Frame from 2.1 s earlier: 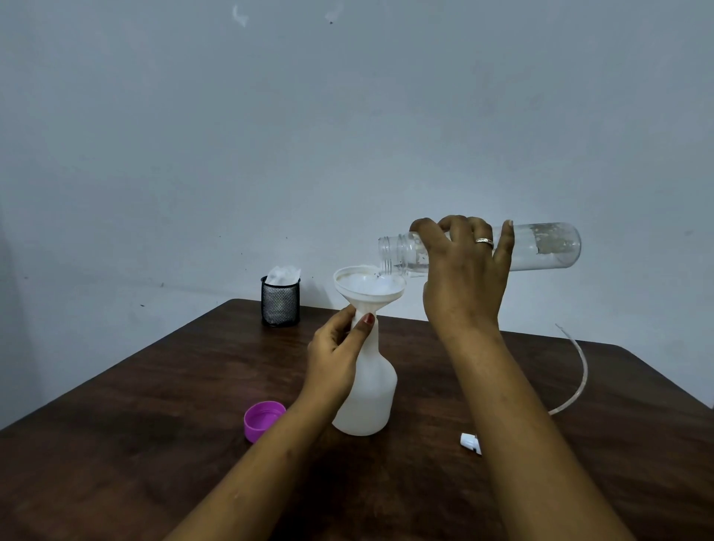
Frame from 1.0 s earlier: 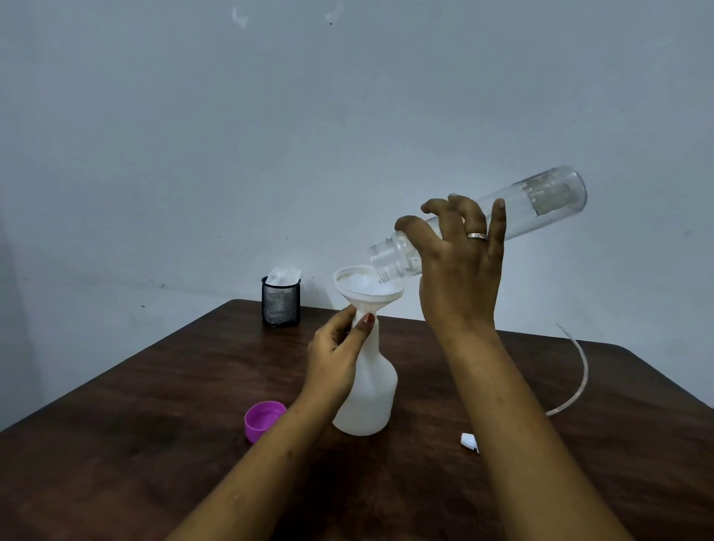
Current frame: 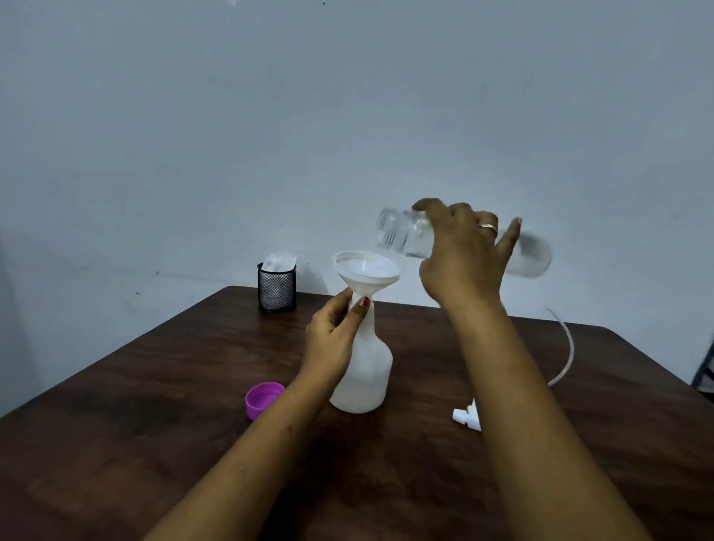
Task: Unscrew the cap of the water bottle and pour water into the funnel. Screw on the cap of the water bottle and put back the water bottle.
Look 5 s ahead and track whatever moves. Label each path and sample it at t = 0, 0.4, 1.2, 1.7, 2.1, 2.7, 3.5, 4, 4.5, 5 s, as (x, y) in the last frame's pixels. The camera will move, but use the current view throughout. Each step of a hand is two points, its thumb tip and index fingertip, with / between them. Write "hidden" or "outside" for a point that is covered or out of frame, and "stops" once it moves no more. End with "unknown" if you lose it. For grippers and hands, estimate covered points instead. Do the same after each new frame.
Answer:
clear plastic water bottle: (464, 242) (481, 310) (465, 386) (467, 385) (474, 386) (462, 388) (462, 389) (465, 388) (501, 328) (480, 291)
purple bottle cap: (264, 399) (261, 414) (485, 255) (474, 273) (479, 278) (463, 280) (469, 283) (476, 283) (530, 248) (488, 233)
left hand: (367, 299)/(369, 286) (315, 405)/(293, 360) (488, 261)/(468, 235) (478, 276)/(452, 252) (459, 282)/(457, 256) (460, 263)/(442, 271) (474, 287)/(449, 270) (445, 272)/(444, 265) (381, 314)/(333, 291) (291, 289)/(300, 302)
right hand: (449, 252)/(422, 205) (449, 283)/(499, 247) (408, 355)/(434, 291) (419, 343)/(440, 294) (428, 343)/(444, 299) (425, 348)/(437, 300) (429, 346)/(434, 300) (426, 348)/(435, 302) (455, 341)/(476, 302) (455, 303)/(486, 282)

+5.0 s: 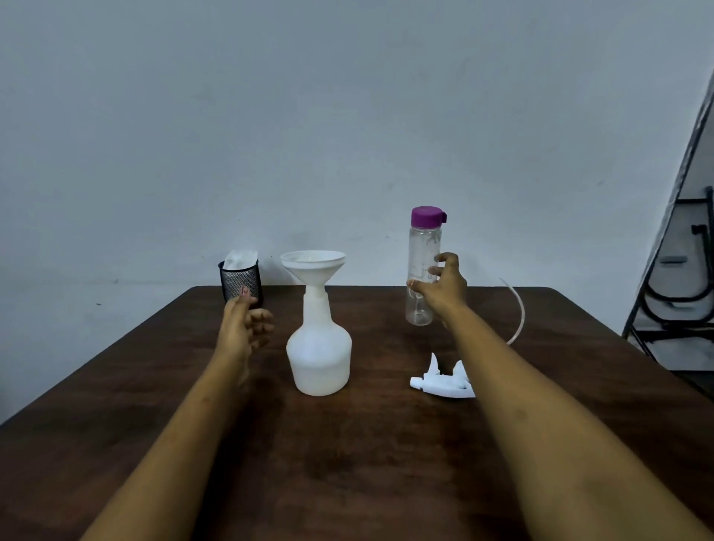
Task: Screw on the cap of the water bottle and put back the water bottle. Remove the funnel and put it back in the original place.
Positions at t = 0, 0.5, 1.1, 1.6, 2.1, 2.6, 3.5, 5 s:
clear plastic water bottle: (423, 273) (401, 265) (391, 258) stops
purple bottle cap: (427, 218) (405, 216) (394, 212) stops
white plastic funnel: (312, 267) (312, 267) (312, 267) (312, 267) (307, 258) (315, 236) (339, 216) (328, 286)
left hand: (247, 289)/(258, 300) (288, 315)/(286, 312) (291, 320)/(288, 318) (289, 312)/(294, 323) (328, 312)/(318, 298) (326, 313)/(316, 302) (336, 235)/(335, 237) (287, 313)/(293, 333)
right hand: (408, 284)/(436, 260) (392, 272)/(411, 252) (382, 274)/(401, 249) (374, 261)/(375, 249) (292, 261)/(308, 223) (298, 232)/(332, 195) (332, 238)/(332, 237) (333, 290)/(333, 279)

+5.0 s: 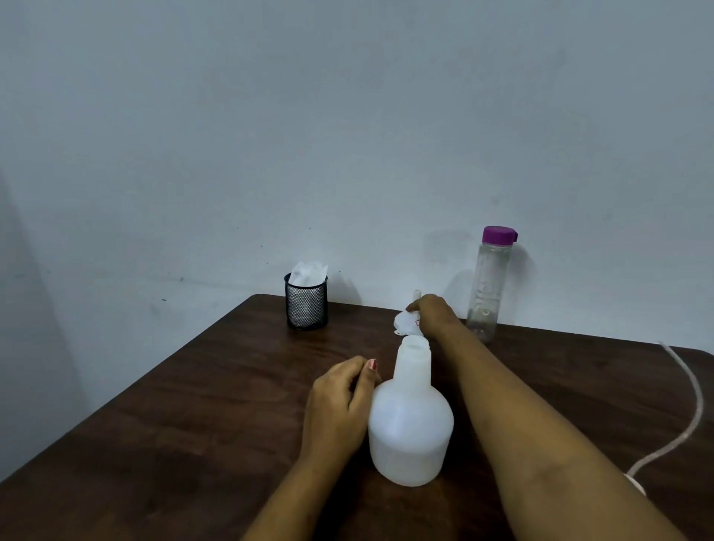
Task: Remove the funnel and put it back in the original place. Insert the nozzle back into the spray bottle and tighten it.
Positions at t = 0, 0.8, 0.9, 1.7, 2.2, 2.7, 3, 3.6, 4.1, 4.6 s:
white plastic funnel: (409, 319) (430, 338) (430, 338) (430, 338) (430, 338) (430, 338) (430, 338) (430, 338) (430, 338) hidden
white trigger spray nozzle with tube: (636, 485) (636, 485) (636, 485) (697, 118) outside outside outside (700, 230) (513, 245) (426, 308)
left hand: (370, 363)/(373, 388) (374, 377)/(375, 391) (376, 382)/(378, 394) (368, 375)/(370, 364) (400, 274)/(413, 288) (392, 282)/(403, 297) (398, 292)/(408, 315) (413, 318)/(420, 340) (435, 379)/(420, 337) (437, 380)/(427, 345)
right hand: (412, 321)/(411, 307) (574, 415)/(539, 403) (633, 454)/(559, 427) (588, 153)/(621, 131) (653, 152)/(634, 162) (634, 175)/(623, 183) (623, 191)/(612, 200) (611, 215)/(602, 217) (473, 264)/(474, 249) (404, 328)/(404, 307)

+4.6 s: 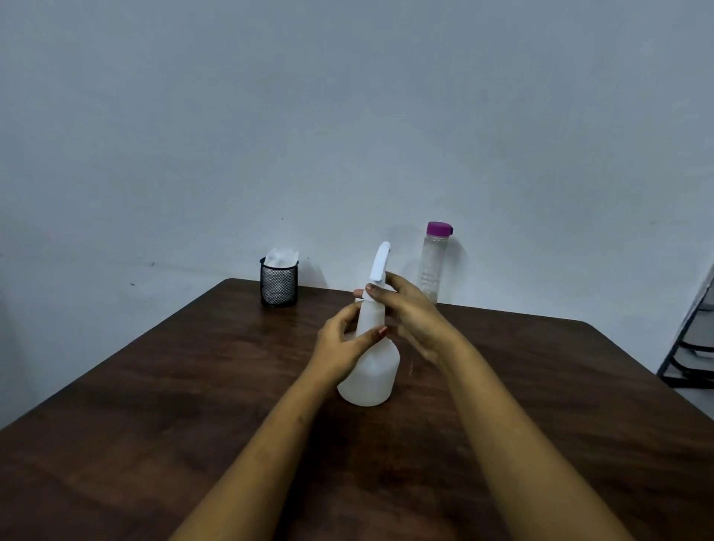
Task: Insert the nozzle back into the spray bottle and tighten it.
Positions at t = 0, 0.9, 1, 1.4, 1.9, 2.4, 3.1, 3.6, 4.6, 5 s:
left hand: (386, 325)/(380, 301) (376, 331)/(365, 298) stops
right hand: (364, 287)/(364, 275) (363, 295)/(399, 281) (362, 294)/(389, 279) (364, 294)/(371, 283) (368, 299)/(368, 284) (365, 298)/(364, 279) (372, 296)/(372, 282) (362, 299)/(380, 281) (367, 295)/(370, 281) (370, 295)/(377, 279)

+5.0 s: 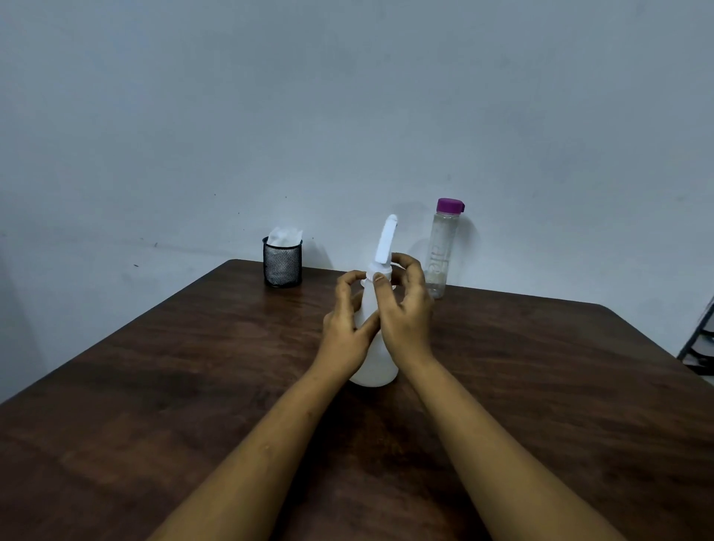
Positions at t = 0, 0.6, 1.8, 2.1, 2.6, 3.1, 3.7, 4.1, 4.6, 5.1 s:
left hand: (382, 309)/(367, 274) (381, 310)/(369, 274) (383, 309)/(367, 276) (380, 307)/(367, 275) (381, 309)/(365, 271) (377, 310)/(366, 276) (381, 315)/(370, 278) (389, 318)/(373, 279) (399, 318)/(369, 278) (387, 317)/(391, 294)
right hand: (376, 272)/(384, 255) (360, 275)/(380, 265) (376, 280)/(401, 253) (360, 275)/(404, 254) (357, 274)/(403, 253) (354, 276)/(402, 255) (363, 275)/(405, 264) (365, 278)/(404, 249) (360, 277)/(411, 264) (363, 274)/(369, 270)

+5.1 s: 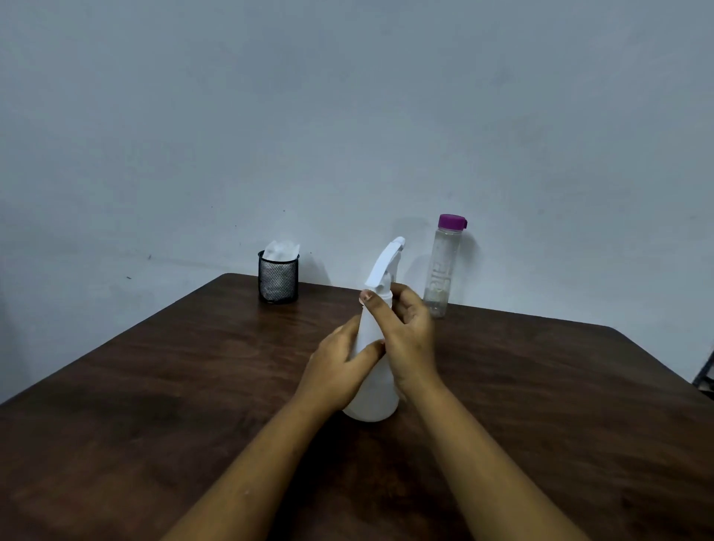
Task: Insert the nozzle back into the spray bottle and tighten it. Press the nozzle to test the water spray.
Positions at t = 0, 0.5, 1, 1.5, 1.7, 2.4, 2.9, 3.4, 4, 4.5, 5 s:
white trigger spray nozzle with tube: (385, 268) (382, 265) (403, 276) (366, 318) (342, 334) (326, 335) (324, 337) (321, 336) (313, 332) (295, 345) (292, 338)
translucent white spray bottle: (373, 373) (378, 370) (396, 388) (450, 430) (437, 432) (419, 427) (418, 429) (415, 429) (406, 426) (393, 430) (390, 424)
left hand: (385, 339)/(389, 314) (390, 334)/(371, 328) (376, 370)/(381, 344) (162, 354)/(173, 353) (166, 359)/(179, 356) (175, 362)/(188, 360) (175, 367)/(187, 365) (177, 369)/(190, 367) stops
right hand: (360, 293)/(367, 288) (361, 294)/(362, 287) (359, 300)/(363, 286) (352, 292)/(339, 344) (320, 312)/(338, 378) (301, 319)/(319, 363) (299, 320)/(311, 358) (297, 320)/(296, 349) (287, 321)/(281, 342) (264, 338)/(266, 356) (255, 331)/(271, 352)

